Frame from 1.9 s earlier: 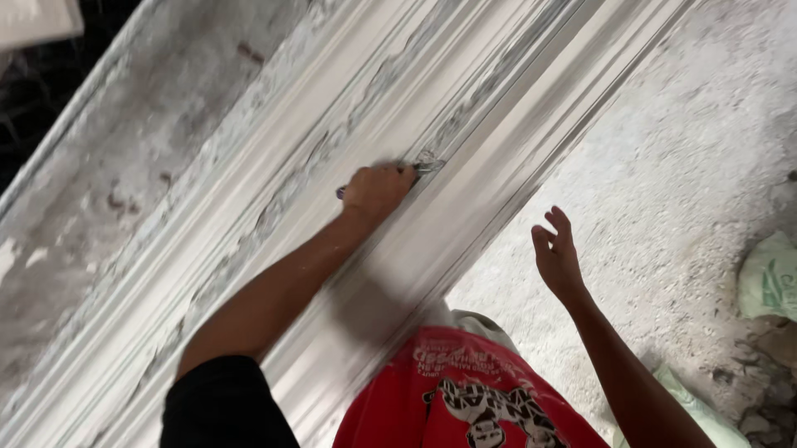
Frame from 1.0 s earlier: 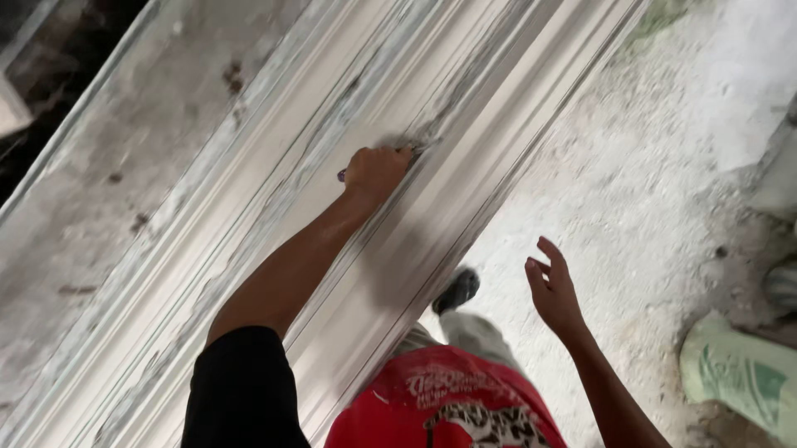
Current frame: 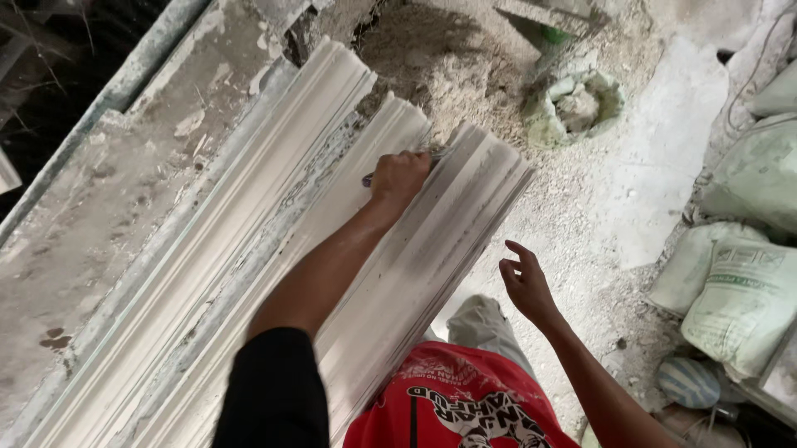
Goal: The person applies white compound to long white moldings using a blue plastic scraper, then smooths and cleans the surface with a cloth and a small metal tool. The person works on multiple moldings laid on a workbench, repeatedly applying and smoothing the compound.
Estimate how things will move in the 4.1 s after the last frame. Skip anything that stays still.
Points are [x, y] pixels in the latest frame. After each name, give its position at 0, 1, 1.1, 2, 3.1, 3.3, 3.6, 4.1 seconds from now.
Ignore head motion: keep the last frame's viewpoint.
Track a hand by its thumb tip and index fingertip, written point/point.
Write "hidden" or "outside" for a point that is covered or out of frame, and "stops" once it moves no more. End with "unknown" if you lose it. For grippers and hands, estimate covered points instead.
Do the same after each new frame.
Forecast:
small metal putty knife with dark purple handle: [417, 161] [506, 127] [530, 113] [544, 184] [535, 162] [514, 158] [508, 155] [494, 147]
left hand: [413, 168]/[414, 165] [511, 120]/[499, 135] [535, 116]/[537, 137] [416, 197]/[399, 189] [421, 194]/[400, 183] stops
right hand: [504, 262]/[509, 242] [550, 167]/[535, 149] [548, 154]/[530, 134] [567, 192]/[551, 177] [538, 173]/[523, 163] [538, 166]/[524, 156] [531, 162]/[519, 155] [511, 145]/[501, 144]

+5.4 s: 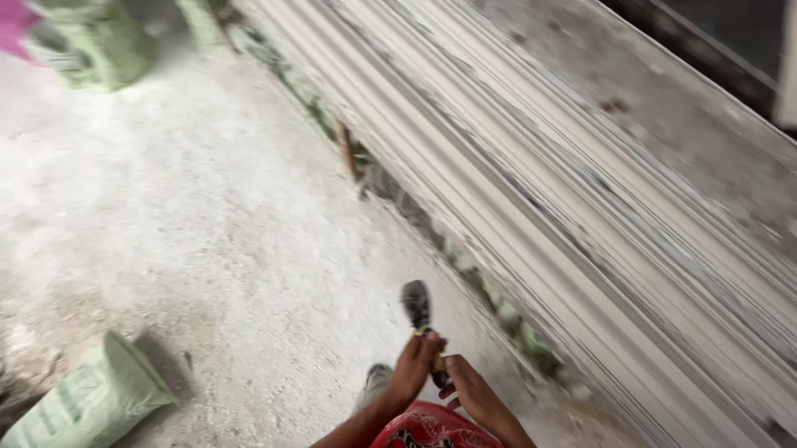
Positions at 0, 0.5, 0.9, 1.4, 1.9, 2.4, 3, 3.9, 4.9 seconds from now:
small metal putty knife with dark purple handle: [425, 333] [287, 239] [235, 125] outside outside outside outside outside outside
left hand: [431, 336]/[441, 343] [295, 247]/[297, 252] [243, 137]/[238, 135] [220, 10]/[211, 1] outside outside outside outside [198, 0]/[209, 4]
right hand: [455, 361]/[443, 367] [367, 260]/[370, 263] [295, 118]/[299, 122] [264, 28]/[270, 29] outside outside outside [254, 1]/[259, 5] [229, 74]/[250, 86]

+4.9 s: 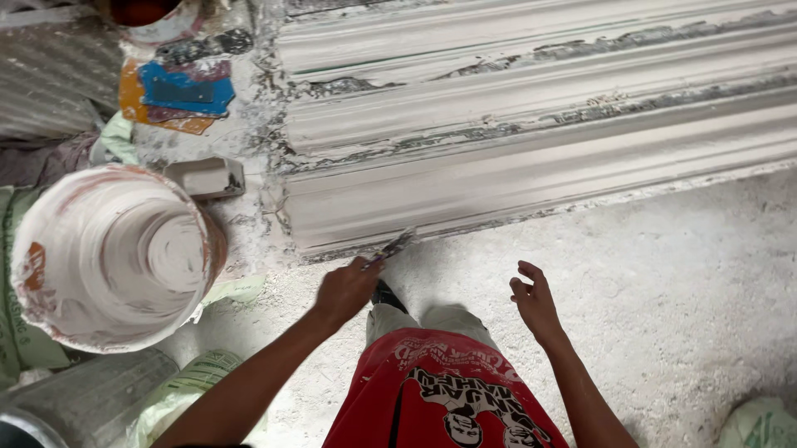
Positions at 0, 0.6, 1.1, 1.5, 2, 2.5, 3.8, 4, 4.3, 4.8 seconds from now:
small metal putty knife with dark purple handle: [384, 254] [451, 246] [500, 230] [514, 221] [603, 211] [639, 205] [668, 193] [650, 195] [699, 195] [735, 189]
left hand: [378, 277]/[385, 264] [441, 261]/[443, 260] [492, 249]/[495, 240] [513, 239]/[514, 231] [601, 230]/[602, 216] [639, 225]/[637, 216] [656, 210]/[655, 201] [651, 213]/[651, 203] [693, 213]/[688, 203] [730, 208]/[726, 199]
right hand: [511, 281]/[519, 264] [533, 313]/[537, 299] [561, 316]/[562, 304] [634, 304]/[629, 293] [668, 284]/[664, 274] [680, 296]/[675, 288] [749, 211]/[736, 204] [751, 178]/[738, 172] [775, 174]/[750, 169] [779, 194]/[756, 187]

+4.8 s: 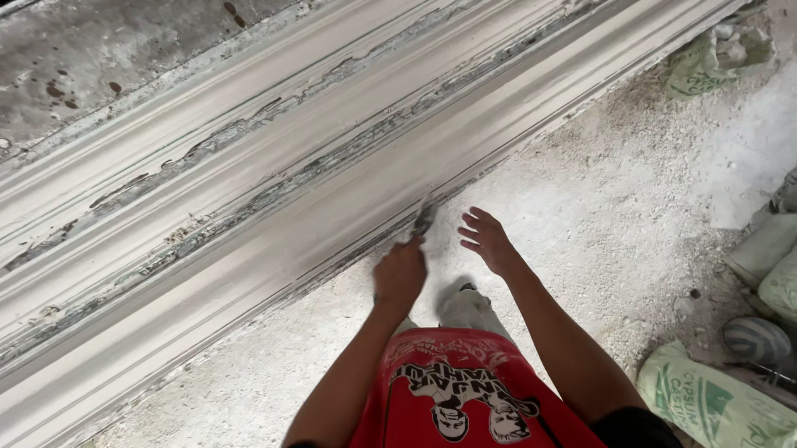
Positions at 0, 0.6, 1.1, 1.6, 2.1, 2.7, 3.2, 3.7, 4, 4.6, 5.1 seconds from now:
small metal putty knife with dark purple handle: [420, 229] [460, 193] [428, 212] [472, 192] [526, 163] [610, 102] [579, 125] [631, 102] [669, 74] [693, 58] [716, 38]
left hand: [419, 252]/[419, 240] [462, 212]/[463, 201] [433, 226]/[433, 216] [480, 210]/[478, 199] [530, 180]/[528, 171] [608, 121]/[609, 112] [587, 137]/[581, 133] [634, 119]/[630, 113] [674, 91]/[669, 85] [701, 70]/[692, 65] [731, 45]/[721, 44]
right hand: [470, 214]/[467, 202] [514, 213]/[507, 203] [556, 173]/[549, 159] [553, 148]/[559, 120] [572, 141]/[571, 127] [632, 112]/[621, 106] [686, 67]/[669, 65] [688, 59]/[672, 63] [702, 58]/[688, 62] [738, 22]/[711, 32] [756, 13]/[725, 25]

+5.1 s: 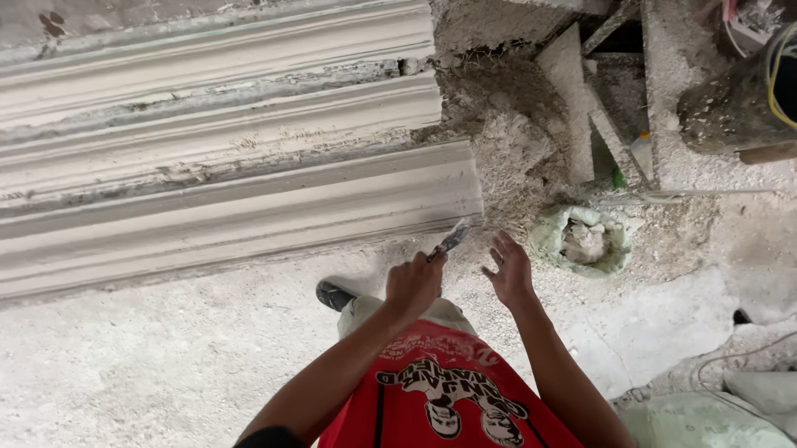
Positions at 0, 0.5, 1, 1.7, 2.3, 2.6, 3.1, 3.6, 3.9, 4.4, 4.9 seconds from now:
small metal putty knife with dark purple handle: [443, 246] [475, 240] [334, 259] [184, 387] outside outside outside outside outside outside outside
left hand: [447, 263]/[451, 254] [465, 265]/[466, 257] [348, 256]/[352, 259] [186, 392]/[189, 380] outside outside outside outside outside outside outside
right hand: [506, 236]/[498, 227] [514, 248]/[510, 243] [464, 254]/[463, 248] [292, 222]/[269, 211] outside outside outside outside outside outside outside

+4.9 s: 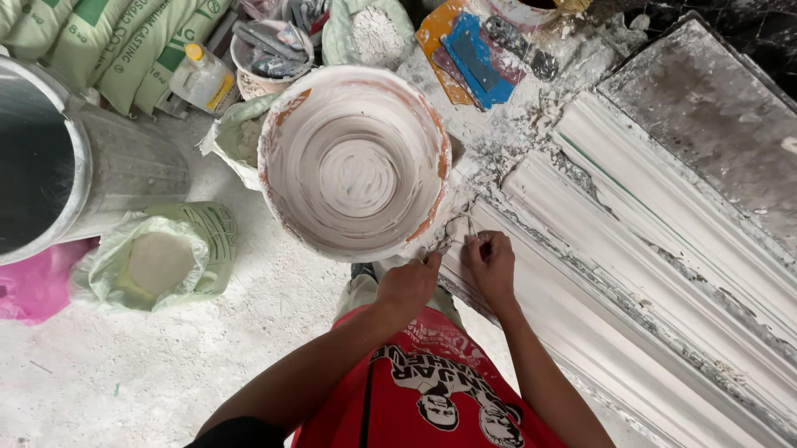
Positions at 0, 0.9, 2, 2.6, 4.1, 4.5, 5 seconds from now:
small metal putty knife with dark purple handle: [435, 253] [441, 240] [443, 239] [435, 236] [436, 219] hidden hidden
left hand: [422, 282]/[426, 261] [432, 254]/[433, 250] [435, 256]/[433, 249] [422, 255]/[421, 245] [422, 236]/[425, 227] [437, 235]/[435, 228] [446, 240]/[436, 226]
right hand: [472, 237]/[480, 242] [471, 239]/[477, 229] [460, 232]/[467, 232] [463, 243]/[466, 246] [455, 247]/[464, 251] stops

